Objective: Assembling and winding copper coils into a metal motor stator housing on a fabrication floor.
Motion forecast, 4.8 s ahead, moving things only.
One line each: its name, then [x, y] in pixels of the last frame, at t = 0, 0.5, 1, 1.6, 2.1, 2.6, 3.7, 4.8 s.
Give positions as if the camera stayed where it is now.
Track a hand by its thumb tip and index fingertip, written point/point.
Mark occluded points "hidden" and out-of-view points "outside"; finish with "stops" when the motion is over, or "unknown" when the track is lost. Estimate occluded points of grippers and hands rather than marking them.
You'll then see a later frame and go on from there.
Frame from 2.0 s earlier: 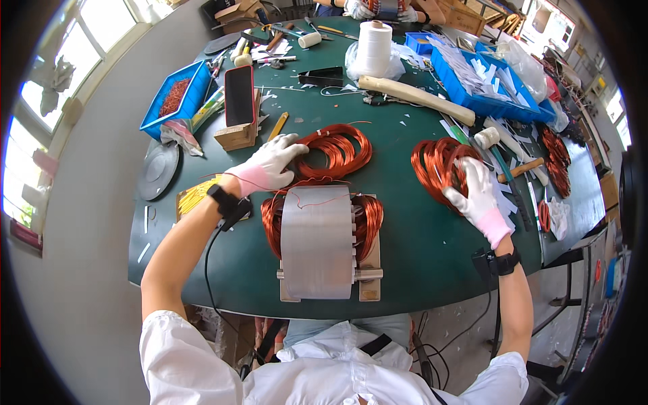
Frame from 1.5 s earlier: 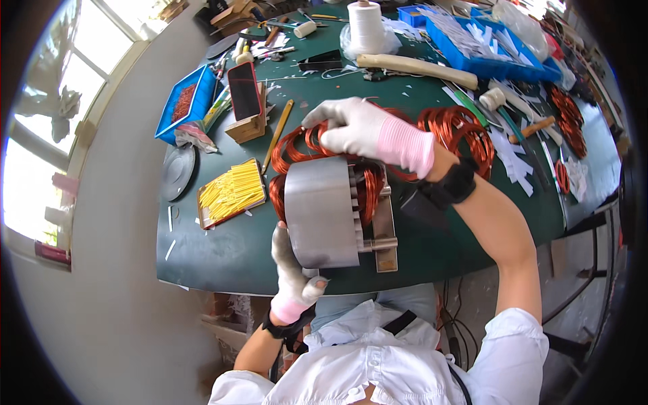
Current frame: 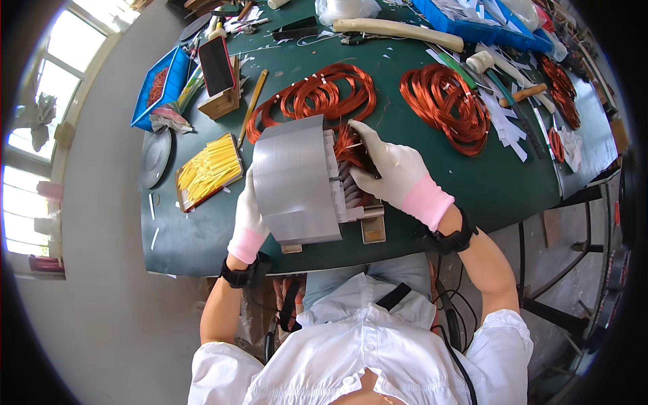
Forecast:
metal stator housing with copper windings: [299, 181] [300, 182] [292, 185] [313, 177] stops
wooden stick: [523, 95] [523, 95] [523, 95] [532, 95] [527, 50] [426, 191] [442, 256] [452, 256]
white mallet with green handle: [496, 81] [496, 81] [496, 81] [496, 81] [496, 81] [496, 81] [480, 156] [442, 197]
left hand: [278, 195]/[264, 165] [261, 193]/[250, 174] [273, 230]/[269, 214] [308, 181]/[293, 151] [279, 239]/[258, 216] [421, 264]/[438, 235] [463, 304]/[461, 297] [399, 288]/[370, 268]
right hand: [355, 173]/[358, 122] [362, 187]/[370, 150] [370, 206]/[371, 199] [500, 93]/[502, 94] [524, 97]/[529, 89] [484, 165]/[489, 156] [490, 180]/[490, 176] [444, 238]/[447, 225]

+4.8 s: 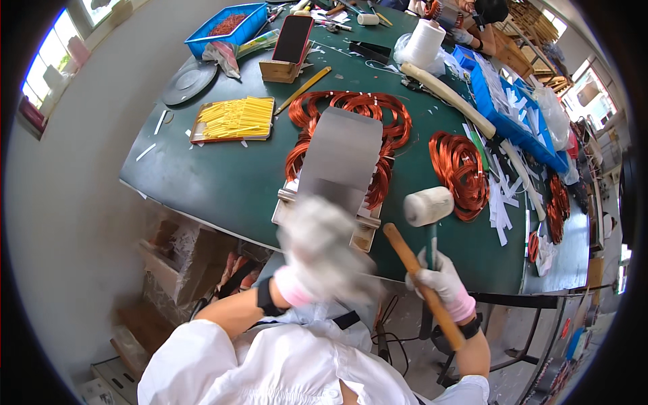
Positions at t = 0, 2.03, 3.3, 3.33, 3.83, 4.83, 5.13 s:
metal stator housing with copper windings: [339, 160] [339, 160] [339, 160] [339, 160] [339, 160] [354, 166] [357, 167]
wooden stick: [423, 286] [408, 270] [260, 155] [264, 158] [252, 143] [234, 147] [234, 147]
white mallet with green handle: [431, 235] [460, 255] [261, 209] [266, 208] [521, 240] [511, 235] [511, 235]
left hand: [374, 290]/[360, 260] [385, 325]/[402, 300] [229, 158]/[229, 154] [228, 160]/[227, 157] [232, 160]/[224, 145] [302, 145]/[315, 124] [291, 168]/[308, 164]
right hand: [418, 271]/[422, 264] [404, 277]/[420, 265] [272, 282]/[262, 271] [280, 276]/[271, 263] [505, 271]/[509, 258] [388, 210]/[393, 186] [390, 193]/[401, 166]

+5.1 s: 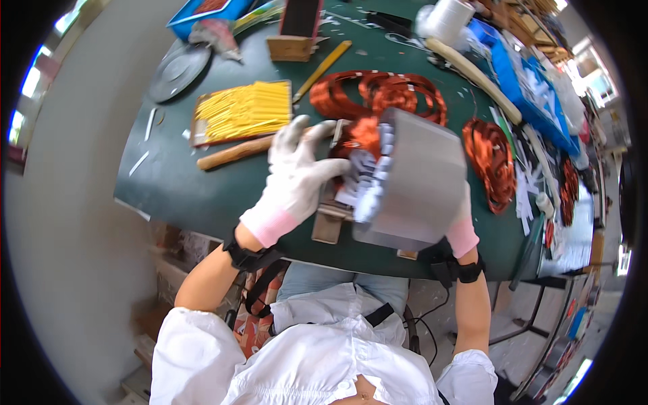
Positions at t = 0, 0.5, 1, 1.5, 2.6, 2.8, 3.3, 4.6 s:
metal stator housing with copper windings: [410, 180] [349, 176] [341, 179] [349, 175] [386, 173] stops
bundle of copper coils: [490, 162] [490, 162] [483, 153] [463, 161] [469, 161] stops
left hand: [320, 174]/[341, 168] [305, 177]/[314, 153] [306, 176]/[297, 136] [307, 183]/[309, 151] [442, 246]/[444, 249] [445, 250]/[447, 250] [445, 276]/[448, 273] [440, 238]/[440, 244]
right hand: [424, 191]/[435, 161] [518, 261]/[526, 245] [463, 174]/[482, 164] [476, 199]/[473, 176] [467, 236]/[485, 216] [466, 249]/[490, 231] [464, 270]/[474, 262] [511, 263]/[512, 256]

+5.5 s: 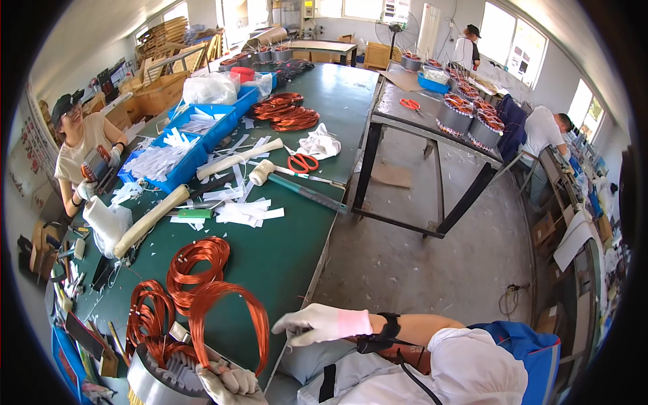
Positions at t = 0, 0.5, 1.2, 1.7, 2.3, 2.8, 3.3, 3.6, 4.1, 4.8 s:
metal stator housing with copper windings: [167, 380] [167, 380] [167, 380] [167, 380] [167, 380] [172, 392] [176, 393] [174, 393] [172, 392] [170, 387]
single copper wire coil: [230, 329] [223, 343] [237, 354] [264, 356] [238, 341] [208, 344] [217, 348] [214, 348] [207, 371] [209, 373]
left hand: [200, 370]/[217, 367] [196, 378]/[214, 378] [222, 391]/[226, 383] [229, 381]/[240, 374] outside outside/[169, 386] [192, 398]/[183, 376] [190, 385]/[185, 363] outside outside/[163, 398]
right hand: [294, 352]/[271, 326] [309, 330]/[310, 320] [263, 359]/[263, 348] [283, 385]/[285, 379] [247, 367]/[226, 327] [216, 373]/[196, 325] [220, 377]/[186, 335] [215, 381]/[177, 348] [202, 359]/[189, 353] [182, 357]/[179, 350]

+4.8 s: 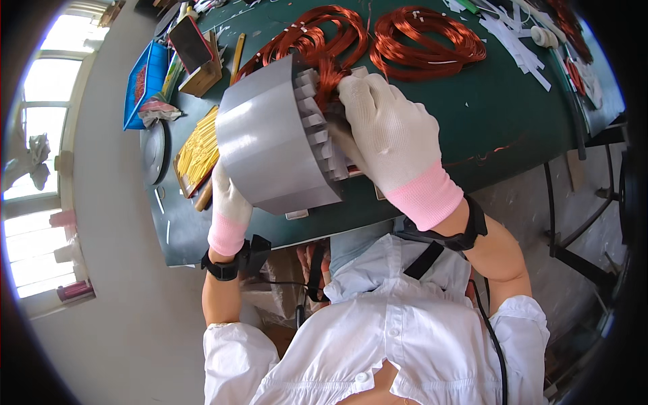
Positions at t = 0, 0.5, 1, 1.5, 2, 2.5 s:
metal stator housing with copper windings: [281, 137] [348, 90] [391, 67] [413, 66] [418, 95] [418, 76]
single copper wire coil: [349, 152] [310, 149] [351, 115] [359, 109] [354, 151] [368, 126]
left hand: [240, 160]/[246, 144] [267, 129]/[285, 122] [285, 134]/[279, 119] [290, 112]/[273, 65] [300, 132]/[311, 90] [302, 122]/[293, 71]
right hand: [343, 109]/[352, 98] [401, 88]/[391, 78] [475, 80]/[462, 58] [497, 84]/[481, 68] [499, 118]/[487, 102] [490, 134]/[479, 115]

